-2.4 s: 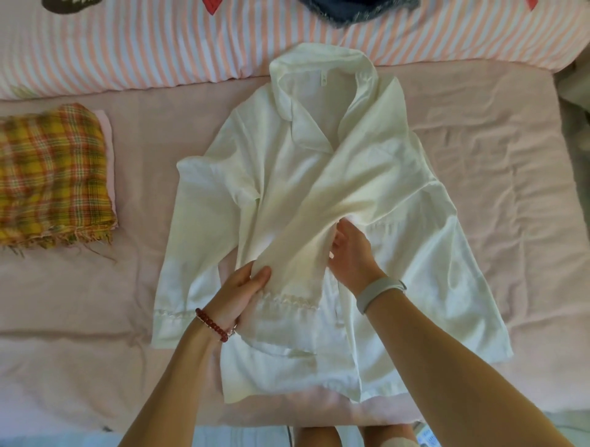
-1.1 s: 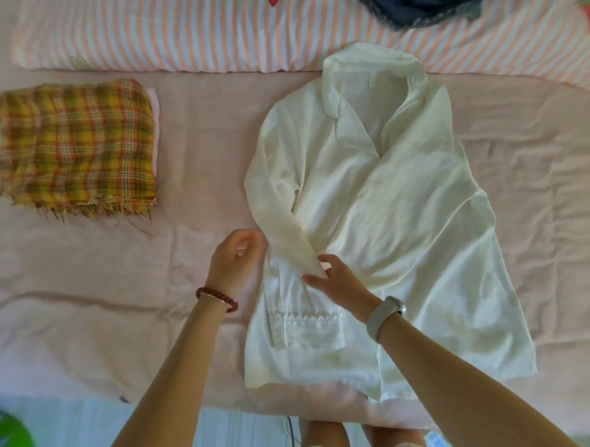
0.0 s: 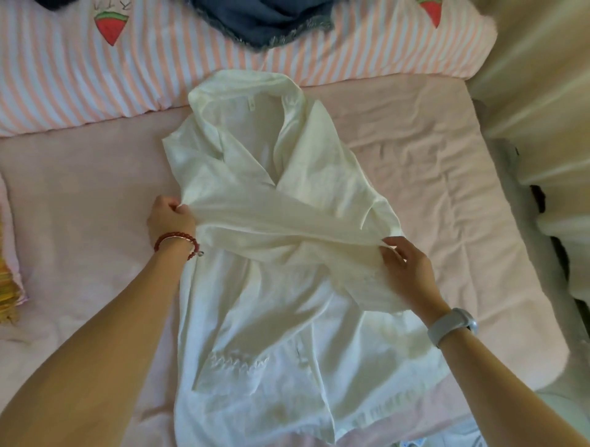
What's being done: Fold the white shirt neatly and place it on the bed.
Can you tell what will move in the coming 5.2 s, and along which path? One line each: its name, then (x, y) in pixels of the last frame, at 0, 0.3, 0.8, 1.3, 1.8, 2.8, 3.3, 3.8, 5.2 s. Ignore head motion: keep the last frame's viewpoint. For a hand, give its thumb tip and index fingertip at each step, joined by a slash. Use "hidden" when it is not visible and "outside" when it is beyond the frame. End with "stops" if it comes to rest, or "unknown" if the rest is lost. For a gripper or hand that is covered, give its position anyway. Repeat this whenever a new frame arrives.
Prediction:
white shirt: (290, 263) (288, 260) (289, 256) (284, 250) (283, 243) (280, 233) (288, 231) (287, 229) (298, 258)
left hand: (173, 208)/(173, 203) (194, 207)/(193, 197) (234, 221)/(227, 199) (233, 208)/(218, 185) (198, 146)/(213, 122) (212, 123)/(187, 92) (287, 145)/(282, 123) (305, 170)/(296, 148) (236, 213)/(228, 206)
right hand: (383, 247)/(376, 247) (362, 239)/(370, 224) (388, 232)/(387, 222) (328, 234)/(322, 222) (297, 122)/(269, 106) (288, 115)/(290, 85) (336, 113)/(347, 123) (325, 131)/(320, 109) (323, 167)/(326, 170)

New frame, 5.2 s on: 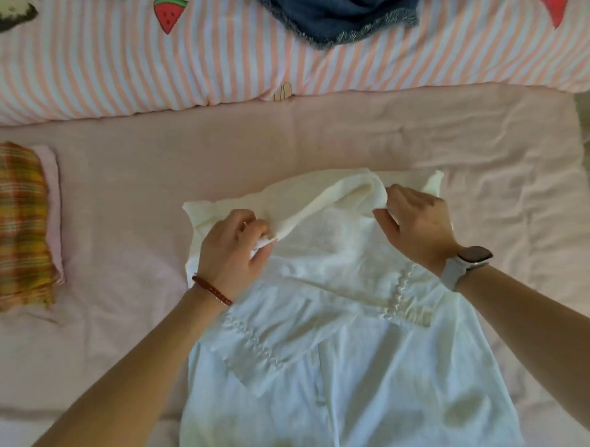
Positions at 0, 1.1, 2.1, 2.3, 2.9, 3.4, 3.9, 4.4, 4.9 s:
white shirt: (332, 300) (336, 357) (332, 353) (332, 349) (328, 341) (336, 349) (273, 406) (240, 367) (244, 353)
left hand: (270, 236)/(263, 228) (222, 264)/(209, 239) (190, 393)/(212, 380) (218, 405)/(224, 381) (235, 316)/(223, 283) (336, 360)/(327, 321) (273, 346)/(287, 336) (208, 342)/(205, 337) (178, 327)/(178, 332)
right hand: (378, 198)/(381, 199) (404, 258)/(403, 228) (487, 365)/(477, 353) (473, 408)/(457, 382) (387, 316)/(383, 281) (459, 327)/(465, 321) (307, 378)/(315, 322) (286, 366)/(270, 340) (312, 424)/(316, 371)

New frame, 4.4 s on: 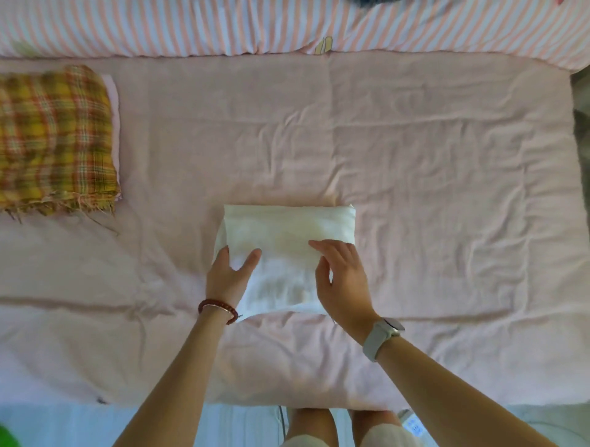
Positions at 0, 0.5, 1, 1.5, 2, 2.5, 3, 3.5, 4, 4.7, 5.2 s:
white shirt: (286, 260) (284, 259) (283, 258) (286, 261) (288, 344) (50, 282) outside (19, 145) (9, 147) stops
left hand: (253, 249)/(247, 249) (224, 239)/(222, 246) (278, 247)/(279, 221) (235, 244)/(231, 246) (223, 340)/(219, 366) outside outside (1, 135)/outside outside outside outside
right hand: (325, 259)/(312, 240) (337, 323)/(343, 278) (308, 259)/(303, 231) (332, 256)/(342, 242) (343, 330)/(346, 317) (113, 255)/(118, 244) (34, 115)/(64, 87) (28, 143)/(29, 116) (80, 140)/(91, 113) outside outside

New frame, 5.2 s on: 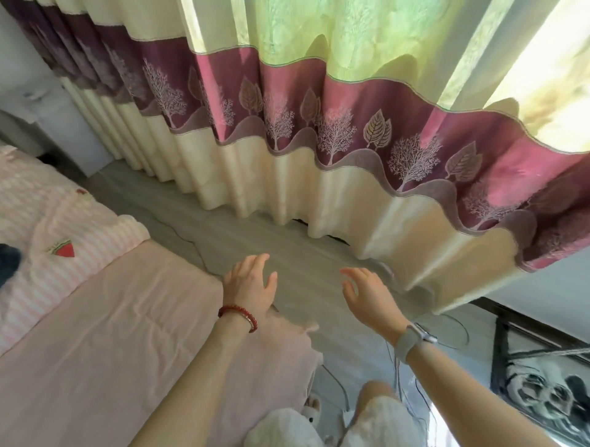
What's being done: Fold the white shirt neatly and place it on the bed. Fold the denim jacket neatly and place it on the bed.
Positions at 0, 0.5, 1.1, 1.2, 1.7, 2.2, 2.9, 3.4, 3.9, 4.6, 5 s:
blue denim jacket: (7, 263) (7, 263) (7, 263) (7, 263) (7, 263) outside outside outside (33, 326) (107, 352) (117, 345)
left hand: (272, 271)/(265, 253) (269, 199)/(258, 192) (133, 186)/(119, 187) (90, 184)/(72, 186) outside outside outside outside outside (83, 345)/(89, 341) (104, 416)/(114, 422)
right hand: (345, 280)/(341, 267) (328, 190)/(320, 188) (179, 156)/(173, 163) (137, 154)/(125, 158) (0, 182)/outside outside outside outside outside (48, 319)/(31, 334) outside

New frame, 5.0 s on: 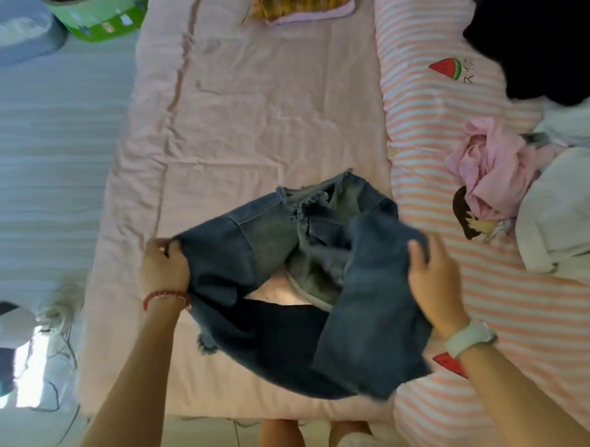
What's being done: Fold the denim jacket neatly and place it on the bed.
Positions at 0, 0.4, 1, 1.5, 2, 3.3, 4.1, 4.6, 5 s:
blue denim jacket: (309, 277) (307, 264) (289, 242) (283, 248) (266, 109) (289, 217) (279, 219) (266, 224) (272, 226)
left hand: (173, 245)/(169, 244) (267, 272)/(261, 236) (277, 268)/(269, 237) (211, 278)/(225, 261) outside (231, 303)/(251, 278) (155, 263)/(144, 248) (49, 248)/(49, 219) (187, 309)/(188, 269)
right hand: (409, 241)/(411, 235) (297, 280)/(295, 245) (325, 252)/(325, 241) (316, 283)/(319, 272) outside (318, 314)/(302, 293) (200, 256)/(201, 262) (226, 208)/(220, 213) (220, 256)/(228, 259)

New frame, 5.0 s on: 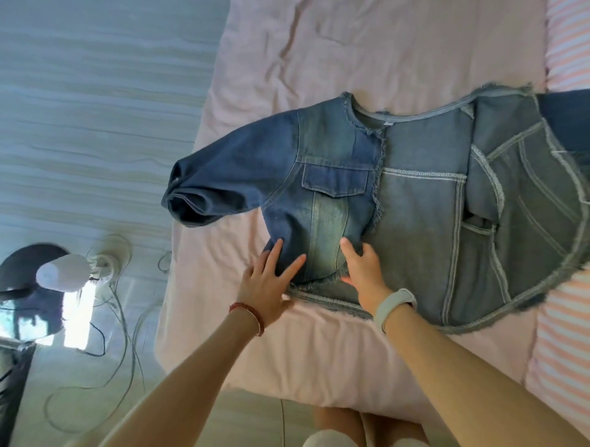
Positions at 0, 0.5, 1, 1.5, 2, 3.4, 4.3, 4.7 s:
blue denim jacket: (396, 212) (396, 215) (391, 218) (391, 222) (399, 220) (393, 227) (442, 225) (525, 216)
left hand: (295, 292)/(299, 248) (262, 305)/(257, 289) (343, 285)/(335, 256) (441, 265)/(433, 236) (387, 219)/(389, 234) (459, 222)/(455, 190) (518, 167)/(519, 172) outside
right hand: (341, 238)/(342, 242) (359, 275)/(367, 257) (497, 268)/(497, 249) outside (501, 267)/(494, 252) (532, 242)/(539, 229) outside outside

